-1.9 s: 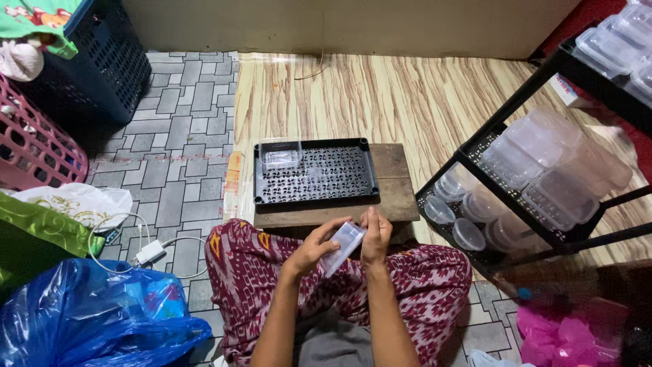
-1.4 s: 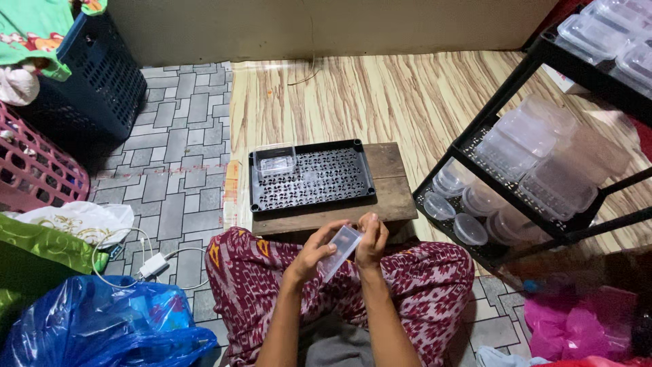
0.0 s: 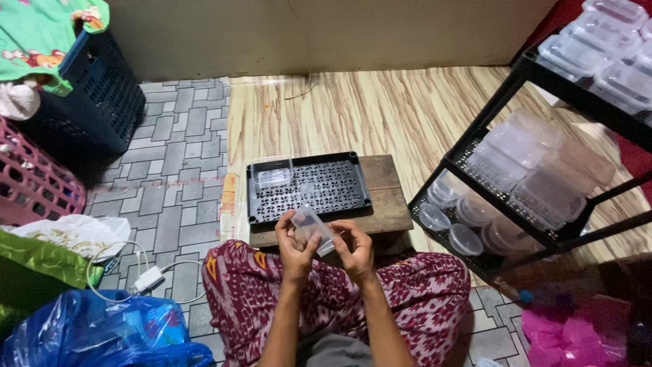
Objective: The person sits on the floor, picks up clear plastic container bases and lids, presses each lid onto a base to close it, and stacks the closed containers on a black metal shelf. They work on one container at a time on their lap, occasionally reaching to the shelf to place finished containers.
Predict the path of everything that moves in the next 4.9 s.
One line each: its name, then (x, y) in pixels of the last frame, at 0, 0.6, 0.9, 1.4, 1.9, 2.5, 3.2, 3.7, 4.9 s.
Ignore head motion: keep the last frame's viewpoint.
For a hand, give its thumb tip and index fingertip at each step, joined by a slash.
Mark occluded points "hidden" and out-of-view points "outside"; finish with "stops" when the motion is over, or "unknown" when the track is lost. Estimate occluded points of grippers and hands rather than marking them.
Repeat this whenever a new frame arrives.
left hand: (319, 234)/(292, 209) (308, 229)/(289, 211) (315, 232)/(289, 211) (315, 236)/(289, 213) (297, 229)/(287, 208) (319, 237)/(291, 208) (307, 234)/(287, 206) (321, 235)/(289, 207) (317, 234)/(285, 208)

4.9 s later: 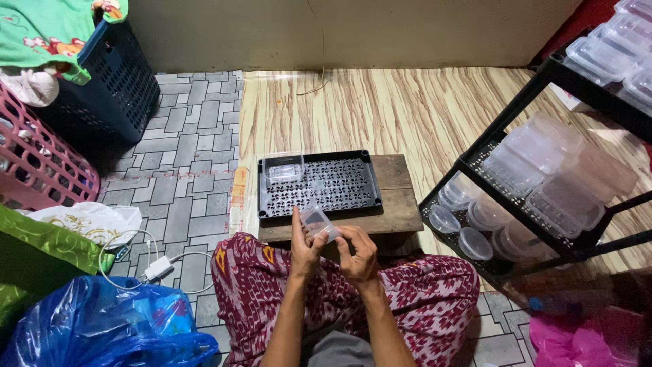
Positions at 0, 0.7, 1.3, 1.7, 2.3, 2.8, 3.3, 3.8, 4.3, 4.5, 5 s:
small clear rectangular plastic container: (318, 224) (330, 234) (341, 268) (341, 269) (332, 239) stops
left hand: (326, 232)/(294, 204) (332, 236)/(315, 206) (342, 251)/(353, 236) (346, 251)/(354, 242) (333, 232)/(316, 217) (338, 237)/(316, 223) (336, 236)/(314, 221) (336, 235)/(316, 221) (337, 234)/(316, 220) (341, 234)/(319, 221) (342, 235)/(318, 222)
right hand: (338, 236)/(338, 229) (345, 235)/(347, 233) (359, 231)/(358, 242) (367, 237)/(362, 246) (341, 240)/(348, 230) (345, 233)/(349, 230) (344, 232)/(348, 230) (344, 232)/(348, 230) (344, 231)/(349, 229) stops

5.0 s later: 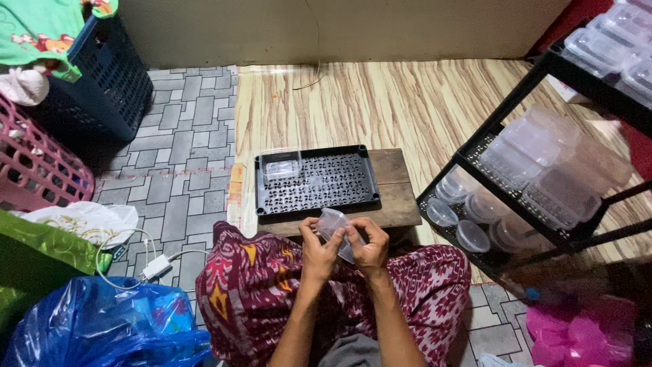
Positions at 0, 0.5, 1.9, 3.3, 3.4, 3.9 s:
left hand: (341, 230)/(316, 218) (335, 230)/(315, 216) (241, 305)/(249, 305) (243, 221)/(256, 232) (263, 238)/(264, 241) (329, 239)/(310, 216)
right hand: (347, 226)/(351, 223) (342, 227)/(346, 225) (347, 223)/(352, 218) (354, 222)/(358, 220) (349, 224)/(354, 224) (335, 233)/(341, 234)

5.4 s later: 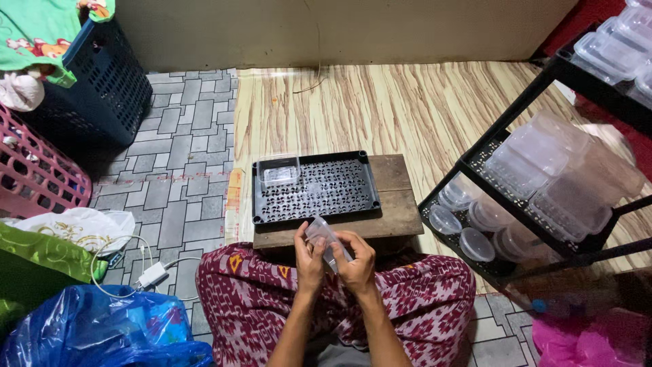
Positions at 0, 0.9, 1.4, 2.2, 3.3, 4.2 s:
small clear rectangular plastic container: (326, 243) (315, 240) (322, 236) (321, 237) (332, 199) (323, 205)
left hand: (322, 235)/(307, 216) (311, 231)/(291, 214) (322, 234)/(299, 209) (324, 237)/(296, 209) (342, 202)/(309, 174) (398, 315)/(376, 283)
right hand: (333, 242)/(337, 234) (328, 245)/(332, 236) (334, 241)/(338, 234) (334, 243)/(338, 234) (351, 216)/(352, 205) (331, 209)/(329, 193)

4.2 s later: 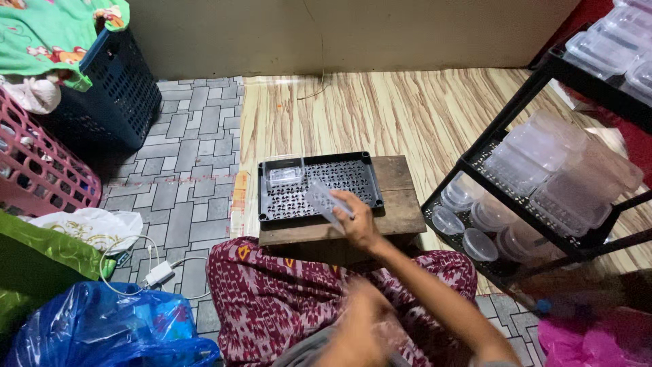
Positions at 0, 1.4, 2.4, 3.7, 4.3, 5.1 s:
small clear rectangular plastic container: (327, 204) (321, 220) (316, 218) (317, 221) (337, 236) (335, 272)
left hand: (402, 310)/(380, 280) (324, 224)/(294, 200) (319, 221)/(294, 201) (319, 226)/(301, 201) (324, 240)/(325, 205) (321, 239)/(341, 232)
right hand: (335, 208)/(333, 193) (335, 230)/(337, 220) (331, 232)/(332, 224) (326, 244)/(332, 220) (343, 224)/(348, 205) (341, 238)/(340, 238)

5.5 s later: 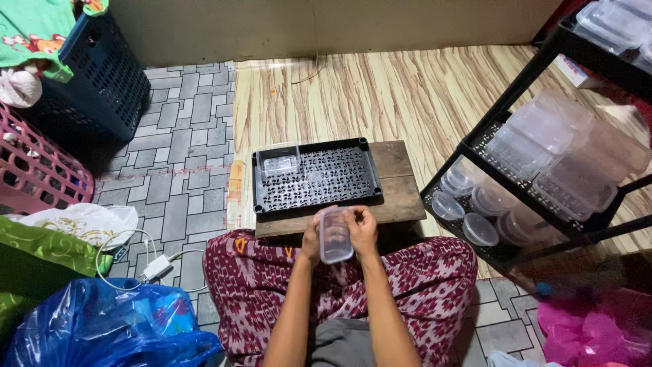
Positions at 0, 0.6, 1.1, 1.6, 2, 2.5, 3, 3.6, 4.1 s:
small clear rectangular plastic container: (335, 236) (336, 238) (337, 237) (338, 236) (345, 252) (338, 243) (341, 244) (338, 248) (336, 249)
left hand: (321, 204)/(341, 196) (322, 203)/(342, 197) (323, 204)/(339, 196) (320, 206)/(337, 196) (326, 220)/(347, 214) (329, 209)/(345, 204) (337, 213)/(349, 210) (330, 213)/(344, 211) (340, 214)/(348, 215)
right hand: (341, 201)/(344, 200) (342, 207)/(342, 203) (359, 204)/(356, 205) (359, 211)/(363, 200) (363, 223)/(368, 214) (364, 213)/(364, 213) (349, 215)/(349, 212) (347, 201)/(347, 212) (348, 211)/(348, 214)

